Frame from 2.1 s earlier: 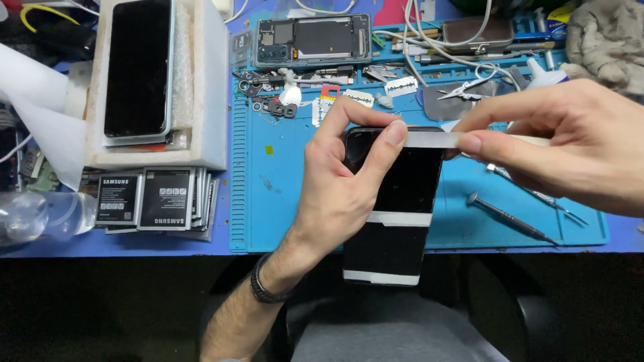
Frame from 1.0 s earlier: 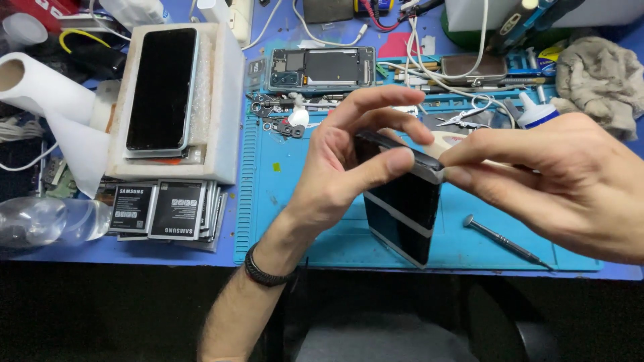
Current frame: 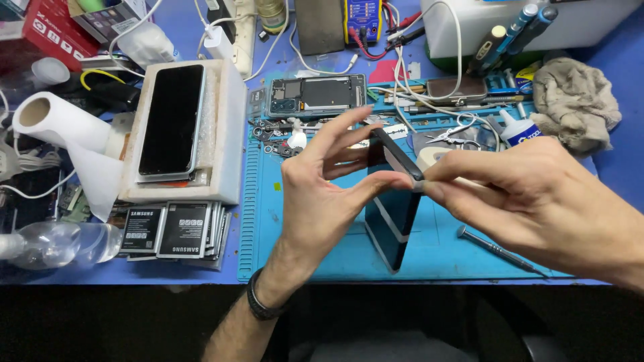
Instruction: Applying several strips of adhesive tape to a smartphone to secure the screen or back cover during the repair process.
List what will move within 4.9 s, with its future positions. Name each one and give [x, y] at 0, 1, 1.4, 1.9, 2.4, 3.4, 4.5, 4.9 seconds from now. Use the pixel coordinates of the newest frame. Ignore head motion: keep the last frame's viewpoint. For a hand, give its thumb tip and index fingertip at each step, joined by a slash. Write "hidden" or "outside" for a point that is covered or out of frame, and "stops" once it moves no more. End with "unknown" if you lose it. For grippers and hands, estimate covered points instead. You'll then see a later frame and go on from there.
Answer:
black smartphone with white tape strips: [394, 201] [352, 214] [350, 212] [345, 209] [340, 211] [358, 204] [349, 207] [357, 214]
roll of white masking tape: [443, 163] [403, 182] [399, 190] hidden hidden hidden [415, 155] [408, 171]
left hand: [406, 181]/[365, 109] [372, 228]/[347, 138] [365, 223]/[363, 142] [338, 198]/[353, 132] [333, 194]/[345, 143] [355, 192]/[373, 152] [379, 188]/[369, 169] [391, 198]/[384, 180]
right hand: [435, 196]/[434, 190] [401, 218]/[390, 226] [410, 203]/[391, 201] [399, 176]/[380, 172] [377, 183]/[371, 177] [414, 167]/[409, 150] [402, 186]/[394, 167] [419, 193]/[407, 186]

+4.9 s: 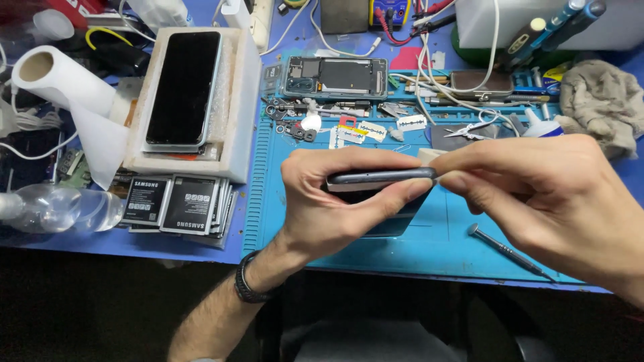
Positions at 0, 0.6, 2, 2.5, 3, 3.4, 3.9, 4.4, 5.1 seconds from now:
black smartphone with white tape strips: [384, 199] [387, 224] [382, 184] [370, 190] [357, 192] [354, 192] [359, 193] [364, 185] [388, 186]
roll of white masking tape: [439, 159] [447, 182] hidden [429, 130] [408, 122] [409, 123] [414, 125] [414, 123] [456, 150]
left hand: [423, 185]/[418, 165] [406, 213]/[406, 185] [402, 194]/[404, 112] [369, 195]/[391, 119] [343, 186]/[374, 122] [364, 157]/[374, 125] [378, 163]/[379, 137] [341, 172]/[376, 135] [430, 177]/[427, 149]
right hand: [449, 183]/[436, 175] [443, 226]/[433, 221] [420, 187]/[405, 188] [433, 155]/[416, 145] [389, 144]/[395, 142] [384, 144]/[388, 146] [405, 148]/[397, 133] [412, 140]/[399, 130] [447, 176]/[430, 154]

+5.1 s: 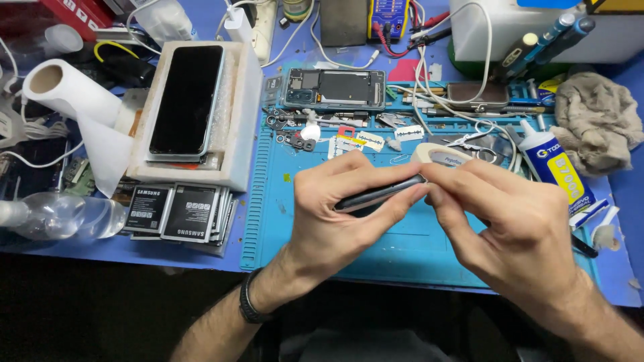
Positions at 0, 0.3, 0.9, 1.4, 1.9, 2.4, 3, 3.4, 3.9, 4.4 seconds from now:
black smartphone with white tape strips: [378, 198] [387, 218] [365, 200] [363, 194] [361, 204] [371, 212] [370, 221] [366, 232] stops
roll of white masking tape: [445, 163] [466, 186] [449, 170] [452, 131] [408, 160] [440, 165] [461, 173] [465, 186] [464, 178] [438, 183]
left hand: [419, 189]/[416, 162] [430, 209]/[426, 188] [403, 181]/[399, 164] [394, 160]/[395, 147] [391, 195]/[385, 182] [401, 201]/[374, 196] [348, 195]/[348, 183] [338, 210]/[332, 202] [338, 226]/[332, 210] [350, 224]/[339, 198]
right hand: [437, 188]/[420, 167] [444, 208]/[426, 189] [463, 181]/[453, 139] [398, 162]/[448, 95] [403, 189]/[413, 135] [412, 203]/[431, 148] [420, 200]/[452, 163] [419, 211]/[455, 189] [422, 212]/[467, 191] [417, 224]/[449, 179]

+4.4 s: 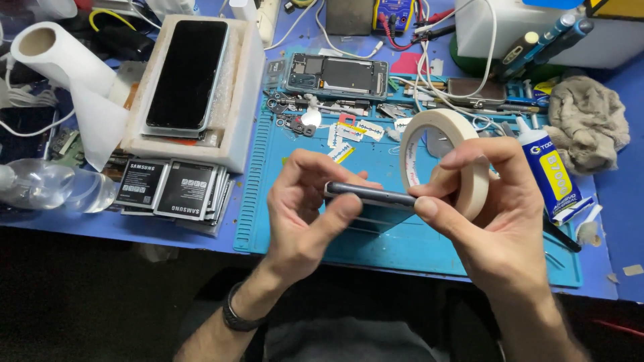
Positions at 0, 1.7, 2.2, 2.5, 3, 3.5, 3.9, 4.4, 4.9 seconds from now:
black smartphone with white tape strips: [370, 206] [356, 236] [370, 229] [341, 260] [390, 176] [386, 170] [387, 177] [372, 235] [365, 180]
left hand: [355, 199]/[345, 174] [341, 250]/[353, 223] [364, 259]/[367, 266] [320, 293]/[312, 281] [348, 197]/[320, 155] [346, 191]/[321, 154] [333, 195]/[320, 159] [388, 216]/[401, 165] [371, 161]/[345, 125]
right hand: [421, 204]/[455, 160] outside [606, 285]/[559, 264] [420, 251]/[442, 201] [435, 174]/[443, 174] [436, 173]/[440, 173] [452, 197]/[448, 186] [441, 216]/[427, 191] [392, 193]/[396, 168]

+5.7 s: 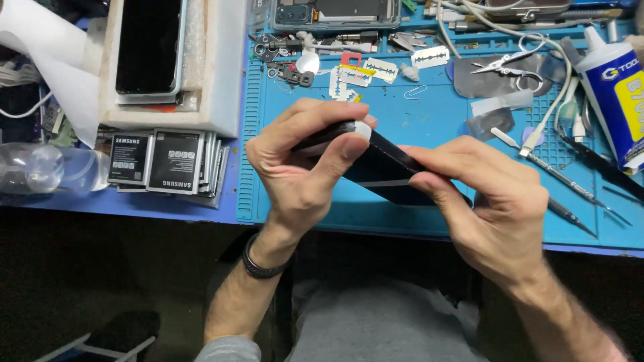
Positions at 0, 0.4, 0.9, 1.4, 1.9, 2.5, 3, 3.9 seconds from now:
black smartphone with white tape strips: [382, 166] [381, 180] [384, 176] [382, 175] [381, 174] [373, 155] [386, 166] [399, 164]
left hand: [362, 135]/[359, 111] [365, 163]/[371, 140] [357, 154]/[369, 131] [364, 153]/[374, 132] [365, 146]/[377, 123] [351, 115]/[362, 99] [371, 130]/[380, 111] [386, 122]/[389, 101]
right hand: [411, 173]/[408, 149] [400, 184]/[416, 176] [418, 185]/[411, 162] [400, 180]/[413, 164] [389, 161]/[415, 161] [390, 142]/[404, 138] [388, 144]/[426, 152] [405, 135]/[442, 151]

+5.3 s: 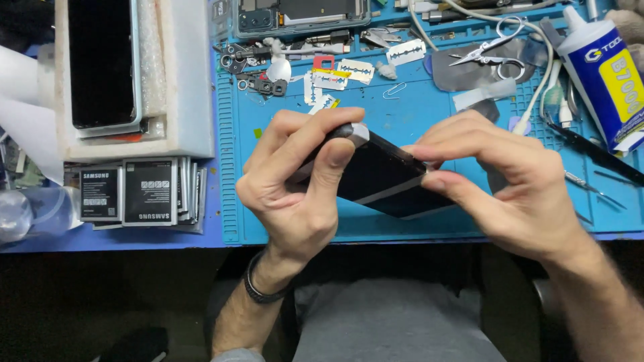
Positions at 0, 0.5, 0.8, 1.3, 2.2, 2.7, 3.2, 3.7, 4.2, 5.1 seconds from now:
black smartphone with white tape strips: [382, 176] [378, 177] [380, 184] [382, 186] [372, 168] [374, 169] [372, 175] [363, 176] [377, 192] [391, 197]
left hand: [346, 140]/[352, 114] [330, 142]/[342, 113] [344, 149]/[355, 118] [340, 145]/[352, 114] [323, 130]/[334, 100] [312, 126]/[328, 97] [299, 137]/[318, 104] [361, 176]/[293, 90] [356, 203]/[340, 174] [369, 188]/[356, 167]
right hand: [421, 174]/[416, 152] [403, 163]/[407, 152] [350, 140]/[418, 160] [351, 151]/[420, 160] [394, 153]/[403, 142] [416, 169]/[401, 140] [418, 84]/[393, 93] [390, 183]/[381, 154] [401, 191]/[393, 169] [418, 180]/[412, 169]

